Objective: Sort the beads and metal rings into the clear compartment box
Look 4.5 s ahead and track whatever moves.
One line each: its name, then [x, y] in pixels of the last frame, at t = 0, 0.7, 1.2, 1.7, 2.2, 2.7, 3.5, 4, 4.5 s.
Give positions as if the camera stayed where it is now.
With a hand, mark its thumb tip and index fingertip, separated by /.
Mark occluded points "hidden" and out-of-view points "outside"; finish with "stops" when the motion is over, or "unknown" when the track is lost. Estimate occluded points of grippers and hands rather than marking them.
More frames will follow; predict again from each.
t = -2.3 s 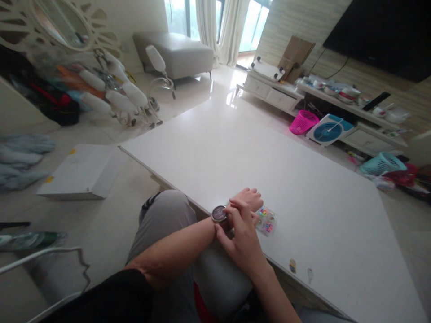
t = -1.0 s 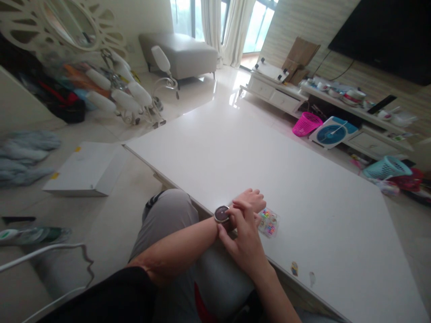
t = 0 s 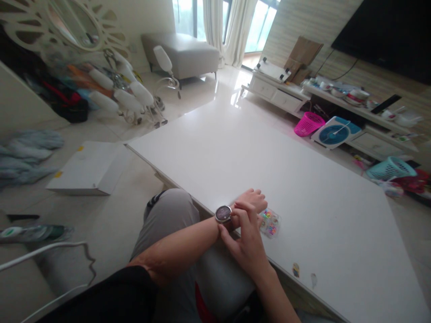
clear compartment box of beads: [270, 223] [270, 223] [270, 223] [270, 223] [270, 223] [270, 219] [268, 220] [257, 194] [261, 209]
clear plastic lid: hidden hidden hidden hidden hidden hidden hidden [269, 223] [290, 219]
small metal ring: hidden [253, 198] [253, 197] [265, 210] hidden hidden hidden hidden hidden
left hand: [262, 206]/[257, 209] [249, 192]/[253, 195] [251, 197]/[254, 197] [265, 208]/[262, 211] [269, 223]/[273, 219] [266, 227]/[280, 210] [265, 228]/[278, 213] [256, 202]/[262, 185] [258, 218]/[267, 201]
right hand: [225, 225]/[228, 216] [297, 219]/[302, 210] [302, 225]/[305, 217] [294, 225]/[296, 217] [286, 225]/[285, 219] [270, 233]/[267, 222] [278, 225]/[277, 216] [265, 236]/[273, 213] [286, 226]/[296, 209]

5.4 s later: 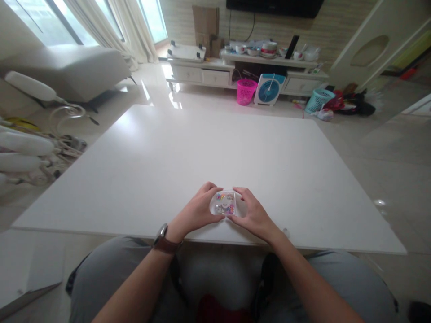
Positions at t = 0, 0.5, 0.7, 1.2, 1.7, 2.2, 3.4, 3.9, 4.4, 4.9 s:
clear compartment box of beads: [224, 204] [225, 204] [226, 205] [226, 205] [226, 206] [233, 194] [233, 201] [232, 198] [228, 204] [226, 211]
clear plastic lid: [226, 202] [226, 202] [226, 204] [226, 204] [226, 206] [233, 192] [233, 198] [232, 196] [228, 202] [226, 210]
left hand: [225, 216]/[227, 192] [225, 215]/[229, 197] [225, 216]/[228, 199] [226, 218]/[228, 197] [226, 217]/[229, 198] [231, 210]/[227, 184] [225, 203]/[230, 197] [227, 203]/[227, 197] [224, 210]/[227, 194] [218, 218]/[225, 207]
right hand: [230, 215]/[231, 189] [231, 215]/[229, 196] [231, 216]/[229, 197] [231, 217]/[227, 198] [231, 217]/[227, 200] [238, 199]/[238, 189] [237, 209]/[238, 195] [235, 200]/[235, 192] [230, 217]/[229, 196] [230, 220]/[225, 199]

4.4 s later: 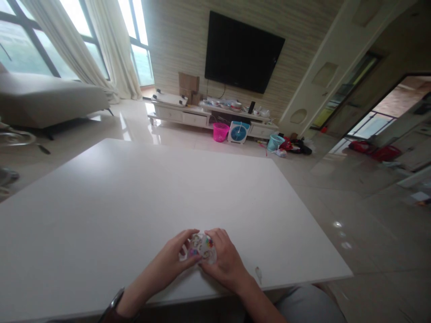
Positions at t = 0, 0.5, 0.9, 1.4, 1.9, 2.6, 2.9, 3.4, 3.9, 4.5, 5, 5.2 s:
clear compartment box of beads: [200, 247] [198, 256] stops
clear plastic lid: [200, 245] [198, 254] stops
left hand: [196, 255]/[200, 236] [189, 266]/[197, 252] [189, 265]/[194, 254] [190, 266]/[194, 254] [192, 266]/[195, 254] [193, 267]/[197, 246] [193, 267]/[199, 240] [194, 269]/[199, 249] [195, 271]/[199, 248] [195, 269]/[201, 240] [196, 267]/[198, 249] [194, 268]/[197, 250]
right hand: [202, 263]/[202, 238] [202, 267]/[197, 242] [201, 267]/[197, 249] [203, 268]/[202, 254] [203, 265]/[202, 251] [201, 267]/[200, 246] [201, 268]/[199, 249] [201, 268]/[199, 251] [201, 269]/[198, 249] [206, 274]/[199, 273] [204, 278]/[201, 277] [209, 263]/[205, 263]

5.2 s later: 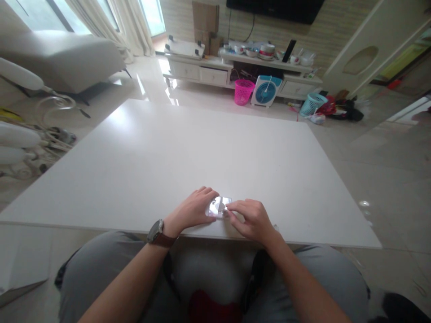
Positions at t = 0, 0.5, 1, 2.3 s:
left hand: [216, 216]/[219, 203] [214, 216]/[221, 200] [215, 217]/[219, 204] [213, 213]/[222, 189]
right hand: [230, 214]/[226, 213] [222, 219]/[220, 200] [224, 219]/[220, 201] [229, 209]/[228, 194]

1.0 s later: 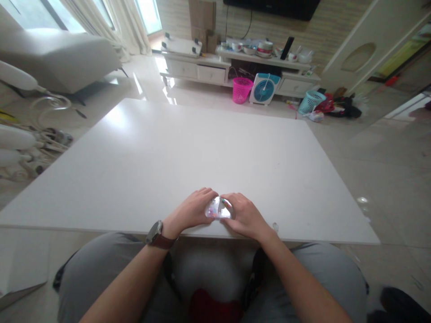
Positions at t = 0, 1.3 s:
clear plastic lid: [220, 207] [225, 200]
left hand: [214, 216]/[218, 204] [212, 213]/[221, 188]
right hand: [223, 218]/[219, 200] [229, 208]/[228, 193]

